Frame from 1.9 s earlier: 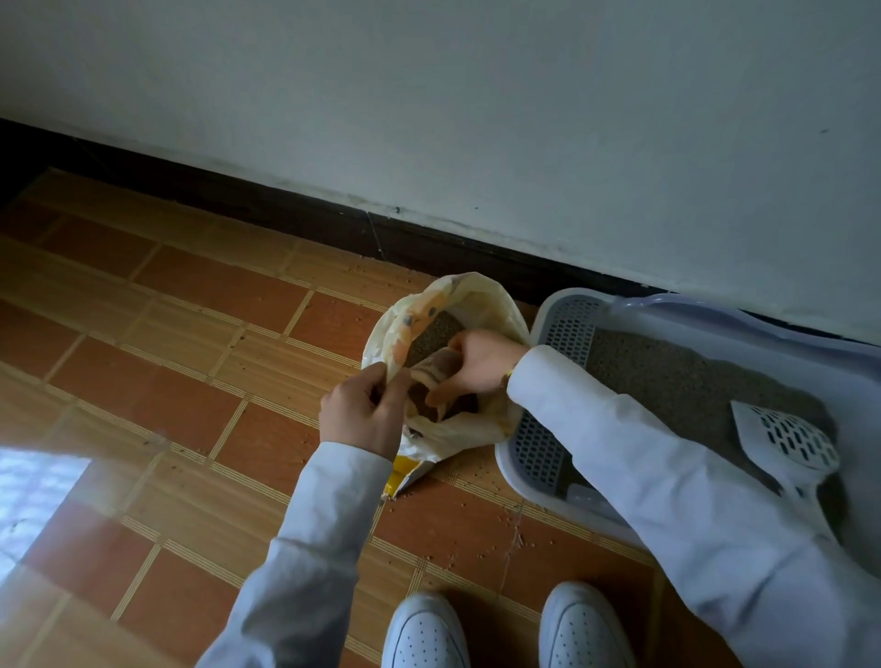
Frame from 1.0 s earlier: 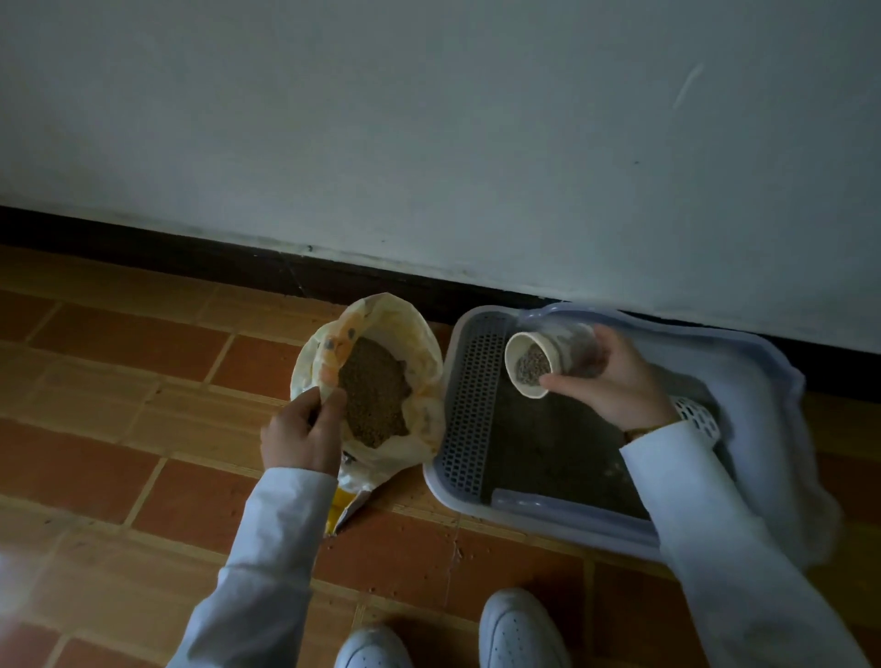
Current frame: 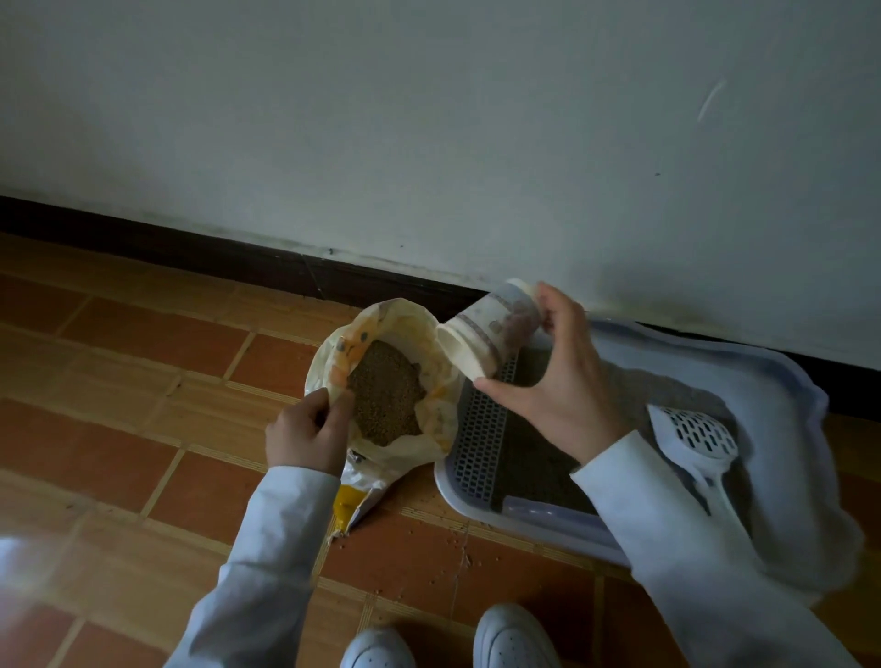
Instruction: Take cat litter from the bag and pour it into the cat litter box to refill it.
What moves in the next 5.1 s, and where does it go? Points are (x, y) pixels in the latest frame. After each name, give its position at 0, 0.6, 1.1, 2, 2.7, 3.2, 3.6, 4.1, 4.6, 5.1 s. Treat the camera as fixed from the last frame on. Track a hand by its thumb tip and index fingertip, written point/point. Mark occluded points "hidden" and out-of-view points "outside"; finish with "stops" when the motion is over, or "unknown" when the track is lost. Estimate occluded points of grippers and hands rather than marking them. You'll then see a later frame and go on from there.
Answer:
patterned paper cup: (489, 328) (370, 380) (377, 407) (384, 384) (417, 354) (566, 357) (591, 392) (633, 392) (646, 349) (422, 360)
left hand: (349, 394)/(348, 415) (336, 400)/(325, 437) (336, 399)/(332, 436) (333, 402)/(329, 434) (344, 399)/(344, 433) (358, 394)/(364, 415) (357, 395)/(365, 412) (357, 395)/(362, 408) (357, 395)/(363, 423) (353, 396)/(353, 425)
right hand: (477, 385)/(537, 285) (375, 391)/(368, 332) (374, 442)/(383, 379) (379, 418)/(397, 326) (424, 376)/(453, 323) (562, 382)/(596, 340) (582, 425)/(615, 356) (621, 432)/(655, 352) (638, 391)/(679, 307) (413, 410)/(433, 305)

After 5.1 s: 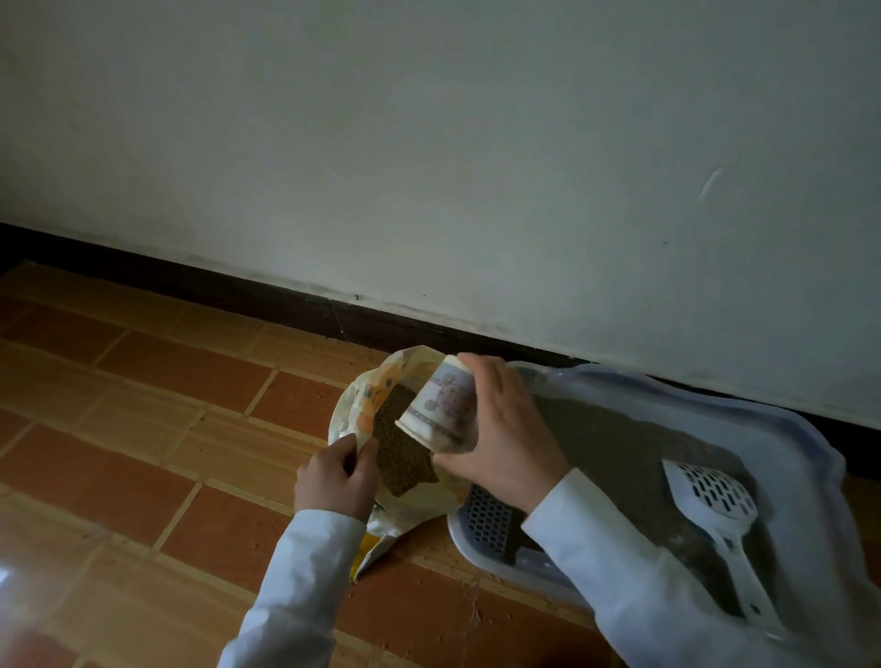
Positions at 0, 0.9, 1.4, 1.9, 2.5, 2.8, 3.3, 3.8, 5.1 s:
patterned paper cup: (442, 406) (387, 453) (391, 447) (398, 436) (553, 432) (608, 441) (635, 441) (461, 406) (317, 430)
white and yellow cat litter bag: (401, 446) (398, 440) (396, 445) (397, 449) (400, 452) (404, 453) (402, 452) (398, 452) (366, 442)
left hand: (373, 438)/(370, 468) (374, 448)/(363, 484) (362, 446)/(351, 485) (359, 447)/(359, 480) (363, 446)/(369, 470) (365, 443)/(373, 466) (370, 442)/(372, 458) (368, 453)/(355, 480) (331, 486)/(329, 517)
right hand: (431, 455)/(454, 354) (392, 483)/(385, 419) (397, 486)/(402, 408) (404, 446)/(429, 384) (542, 456)/(571, 390) (576, 471)/(616, 396) (616, 477)/(639, 391) (448, 449)/(482, 353) (399, 375)/(409, 381)

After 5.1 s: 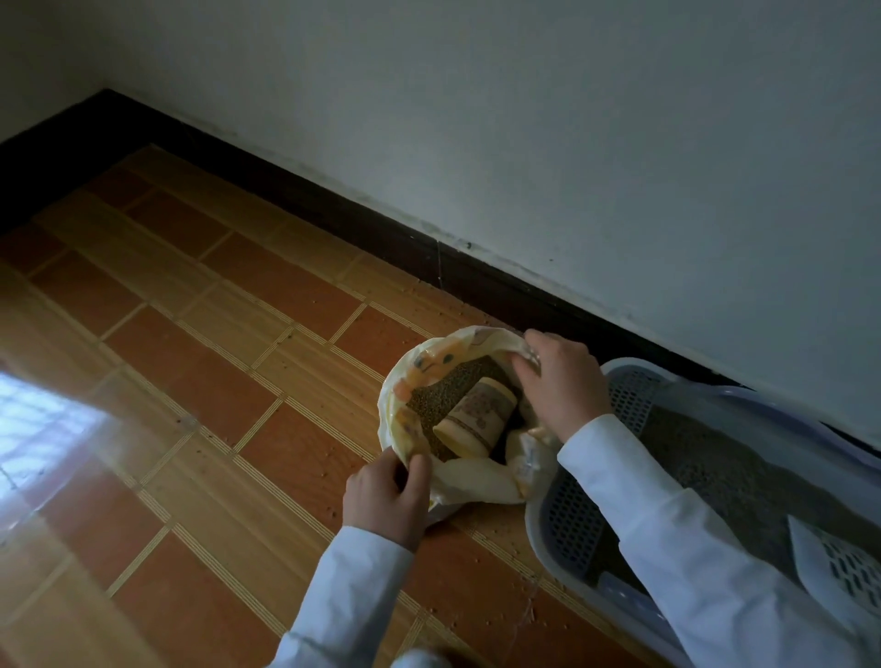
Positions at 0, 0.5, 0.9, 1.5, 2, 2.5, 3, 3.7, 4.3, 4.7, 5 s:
patterned paper cup: (475, 419) (475, 419) (475, 419) (386, 342) hidden hidden hidden hidden hidden hidden outside
white and yellow cat litter bag: (465, 419) (433, 426) (440, 430) (410, 381) hidden hidden hidden hidden hidden hidden outside
left hand: (423, 457)/(416, 490) (359, 426)/(358, 463) (379, 434)/(372, 461) (299, 359)/(319, 378) unknown
right hand: (512, 351)/(524, 361) (490, 357)/(512, 378) (491, 364)/(517, 384) (468, 304)/(482, 317) unknown

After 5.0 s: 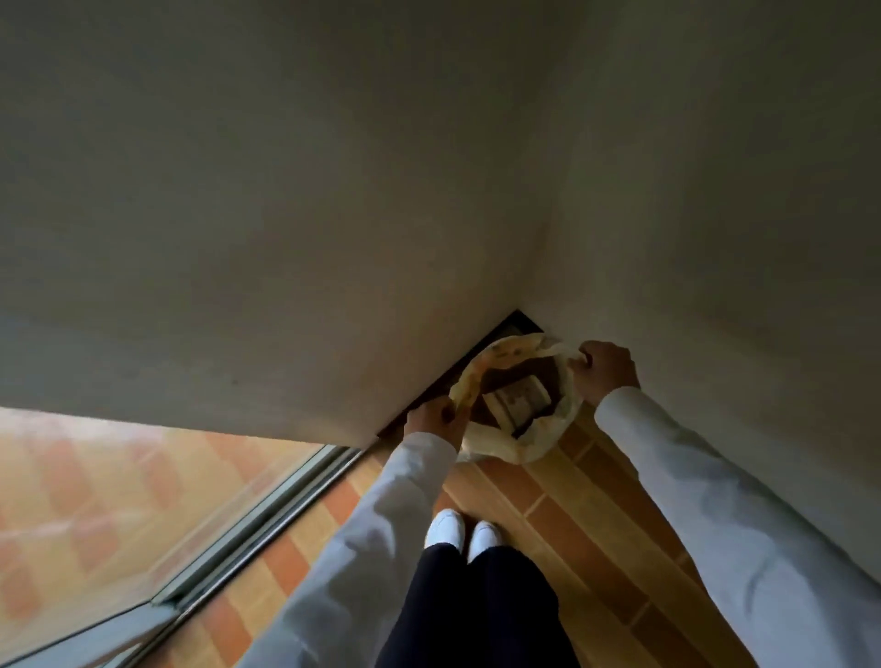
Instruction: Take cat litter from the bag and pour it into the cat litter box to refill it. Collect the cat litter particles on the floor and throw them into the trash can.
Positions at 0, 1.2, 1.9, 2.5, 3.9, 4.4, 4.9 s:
left hand: (468, 401)/(462, 420) (470, 398)/(465, 393) (467, 376)/(463, 338) (440, 406)/(454, 341) unknown
right hand: (575, 359)/(583, 374) (527, 365)/(533, 354) (560, 365)/(573, 333) (672, 464)/(698, 375) unknown

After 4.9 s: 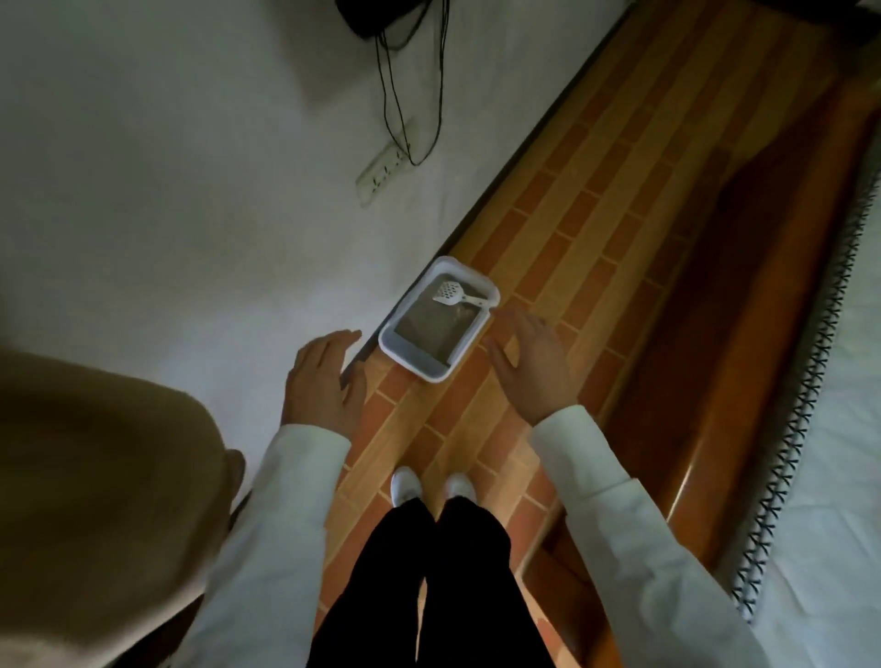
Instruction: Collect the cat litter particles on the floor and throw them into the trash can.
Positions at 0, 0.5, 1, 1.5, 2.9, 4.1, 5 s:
left hand: (351, 366)/(358, 333) (363, 357)/(361, 343) (369, 380)/(367, 370) (357, 389)/(359, 381) (362, 408)/(372, 399) (367, 407)/(375, 399) (336, 431)/(340, 420)
right hand: (490, 337)/(493, 314) (449, 340)/(449, 327) (414, 366)/(414, 356) (390, 387)/(388, 375) (383, 394)/(392, 388) (402, 380)/(401, 381) (345, 398)/(343, 390)

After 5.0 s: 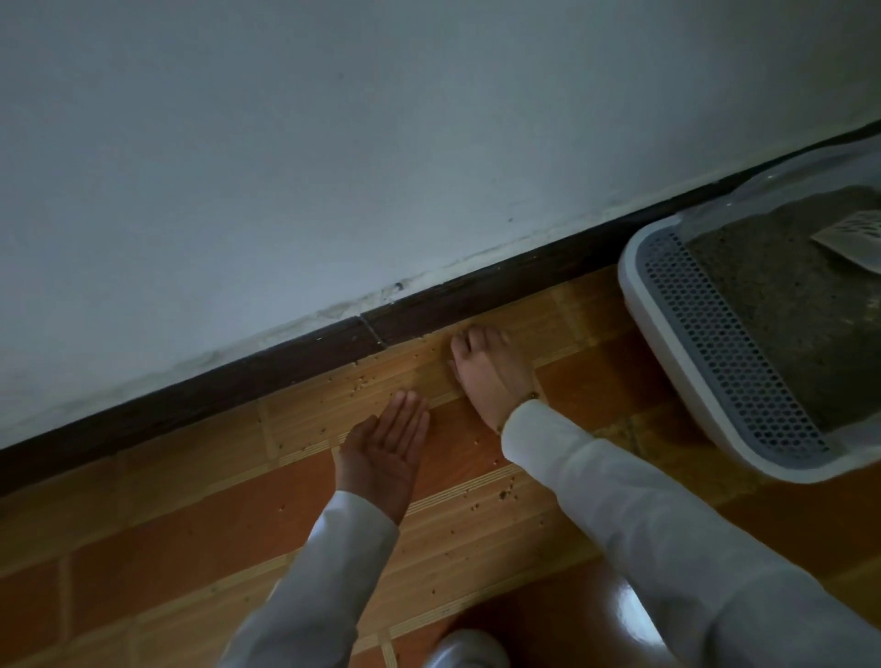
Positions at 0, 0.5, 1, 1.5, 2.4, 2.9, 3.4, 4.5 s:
left hand: (387, 420)/(412, 399) (402, 422)/(431, 401) (444, 426)/(479, 414) (452, 450)/(485, 438) (404, 453)/(432, 439) (376, 470)/(397, 462) (296, 495)/(318, 470) (313, 483)/(328, 472)
right hand: (456, 352)/(462, 334) (468, 399)/(479, 411) (554, 477)/(562, 461) (510, 462)/(521, 469) (492, 467)/(512, 459) (397, 471)/(411, 468) (405, 435)/(405, 430) (312, 481)/(329, 479)

